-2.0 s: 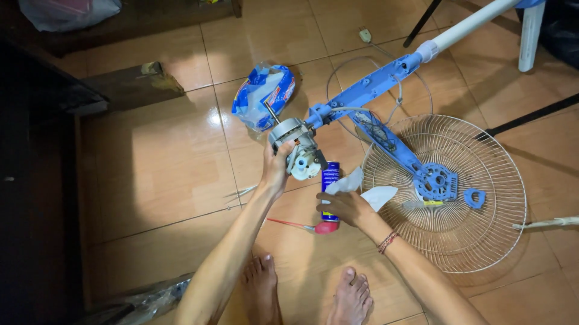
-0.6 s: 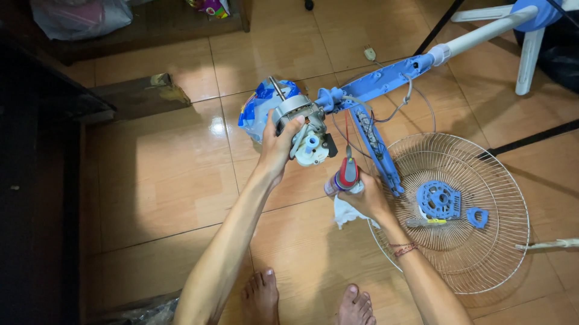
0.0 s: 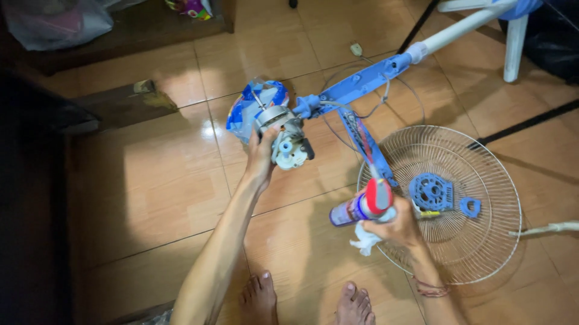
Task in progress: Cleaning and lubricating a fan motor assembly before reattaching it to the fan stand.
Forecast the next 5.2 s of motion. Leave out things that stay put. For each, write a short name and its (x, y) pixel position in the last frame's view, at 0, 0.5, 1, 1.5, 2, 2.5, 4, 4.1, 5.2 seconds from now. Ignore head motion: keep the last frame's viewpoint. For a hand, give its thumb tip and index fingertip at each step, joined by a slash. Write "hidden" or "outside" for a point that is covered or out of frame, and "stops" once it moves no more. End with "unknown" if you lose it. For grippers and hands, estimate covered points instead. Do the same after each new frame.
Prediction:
silver fan motor: (282, 131) (276, 144) (275, 143) (275, 145) (279, 144) (280, 144) (280, 145) (280, 145) (272, 122)
blue and white fan stand: (373, 77) (376, 84) (376, 83) (376, 81) (379, 82) (379, 80) (371, 83) (372, 83) (387, 61)
WD-40 spray can: (359, 207) (449, 160) (471, 147) (444, 145) (446, 143) (450, 137) (446, 160) stops
white wipe: (368, 235) (451, 187) (479, 167) (440, 166) (445, 161) (458, 160) (472, 210) (468, 214) (471, 246)
left hand: (279, 123)/(272, 115) (265, 136)/(273, 138) (261, 138)/(273, 137) (260, 142)/(274, 139) (270, 143)/(279, 139) (271, 144)/(282, 141) (268, 143)/(279, 144) (272, 142)/(278, 140) (287, 127)/(264, 104)
right hand: (355, 225)/(361, 199) (443, 163)/(458, 157) (464, 146)/(480, 139) (432, 147)/(449, 140) (437, 143)/(450, 137) (441, 149)/(459, 124) (480, 205)/(483, 202) (464, 208)/(477, 203) (312, 110)/(314, 75)

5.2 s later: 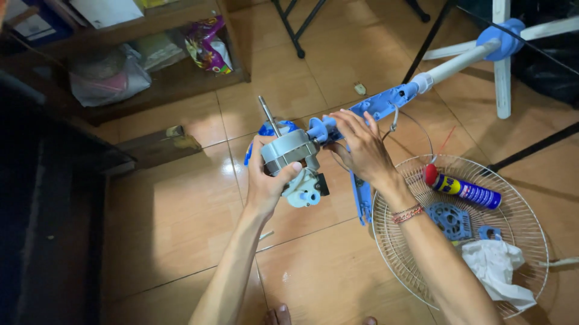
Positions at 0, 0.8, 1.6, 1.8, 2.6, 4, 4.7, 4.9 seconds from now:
silver fan motor: (291, 158) (285, 156) (284, 110) (295, 86) (326, 85) (339, 104) (314, 167) (306, 177)
blue and white fan stand: (389, 102) (388, 98) (393, 80) (406, 68) (424, 67) (427, 72) (396, 102) (386, 114)
left hand: (305, 162)/(284, 144) (305, 180)/(281, 134) (315, 137)/(273, 67) (324, 124)/(278, 26) (363, 213)/outside (354, 209)/(320, 57) (324, 188)/(305, 159) (314, 191)/(299, 173)
right hand: (326, 146)/(326, 116) (327, 145)/(330, 118) (326, 115)/(333, 76) (343, 102)/(347, 60) (369, 98)/(371, 62) (363, 114)/(367, 68) (347, 146)/(348, 120) (339, 159)/(347, 139)

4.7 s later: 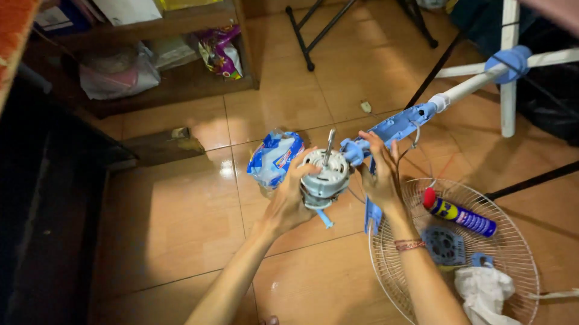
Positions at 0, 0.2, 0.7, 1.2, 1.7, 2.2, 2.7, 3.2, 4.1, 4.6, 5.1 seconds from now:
silver fan motor: (325, 176) (315, 186) (312, 202) (310, 206) (313, 213) (315, 213) (318, 211) (314, 209) (324, 208) stops
blue and white fan stand: (403, 123) (392, 134) (382, 152) (379, 157) (377, 165) stops
left hand: (331, 197)/(318, 168) (320, 200)/(309, 180) (309, 205)/(311, 199) (306, 209)/(307, 194) (309, 214)/(303, 195) (312, 214)/(296, 201) (315, 211)/(303, 210) (313, 211)/(296, 208) (325, 212)/(322, 206) stops
right hand: (355, 160)/(359, 136) (346, 171)/(355, 153) (333, 201)/(336, 196) (312, 207)/(323, 199) (315, 217)/(327, 207) (318, 220)/(330, 211) (323, 215)/(330, 211) (324, 210)/(328, 212) (328, 208)/(329, 217) (348, 219)/(352, 220) (408, 241)/(413, 234)

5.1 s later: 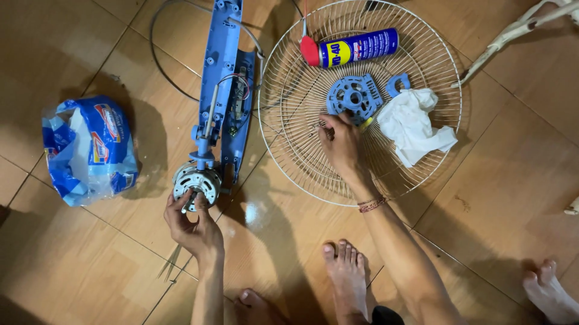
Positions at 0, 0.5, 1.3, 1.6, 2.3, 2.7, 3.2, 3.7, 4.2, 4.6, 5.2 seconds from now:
silver fan motor: (196, 187) (199, 186) (188, 191) (186, 194) stops
left hand: (201, 193)/(192, 193) (204, 194)/(195, 193) (195, 200)/(185, 192) (196, 199)/(184, 194) (196, 199)/(165, 200) stops
right hand: (318, 129)/(318, 118) (327, 118)/(328, 113) (210, 184)/(205, 174) (192, 178)/(186, 171) (194, 171)/(188, 164) (189, 166)/(187, 164) (182, 170)/(181, 169) (180, 171)/(181, 172) (183, 166)/(186, 171) (179, 171)/(179, 169) (179, 174)/(182, 169)

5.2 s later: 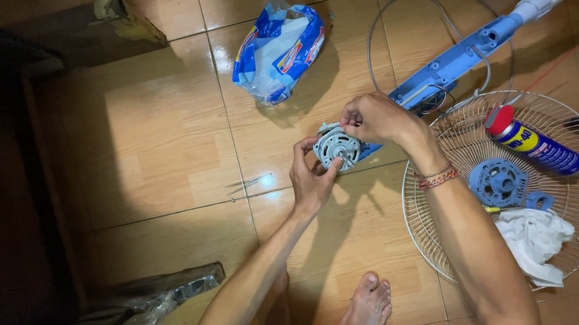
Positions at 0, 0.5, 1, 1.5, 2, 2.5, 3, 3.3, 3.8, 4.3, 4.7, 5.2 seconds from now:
right hand: (347, 131)/(348, 128) (347, 130)/(348, 129) (348, 128)/(347, 129) (347, 127)/(345, 128) (350, 130)/(345, 132) (341, 129)/(345, 132) (358, 130)/(351, 128) (359, 133)/(355, 130) (363, 136)/(353, 134) (364, 137)/(354, 138) (361, 136)/(356, 139) (362, 138)/(350, 133)

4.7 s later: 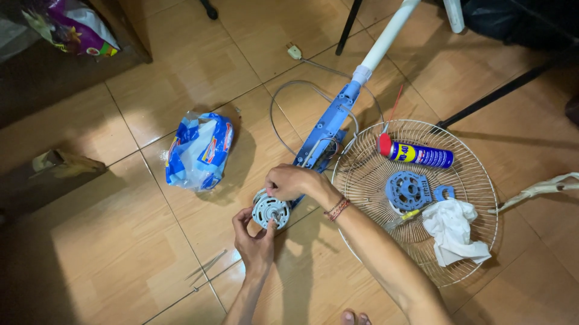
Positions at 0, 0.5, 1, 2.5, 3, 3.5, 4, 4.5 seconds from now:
silver fan motor: (271, 211) (272, 212) (268, 212) (266, 204) (264, 210) (264, 208) (263, 206) (259, 205)
left hand: (274, 222)/(252, 210) (275, 222)/(253, 210) (272, 220)/(248, 212) (272, 213)/(248, 205) (268, 215)/(242, 208) (267, 213)/(242, 209) (265, 217)/(245, 208) (261, 215)/(239, 206)
right hand: (276, 191)/(275, 194) (278, 192)/(268, 192) (273, 194)/(268, 193) (250, 169)/(244, 164) (380, 193)/(385, 189) (377, 208)/(378, 206) (385, 202)/(386, 198) (523, 147)/outside

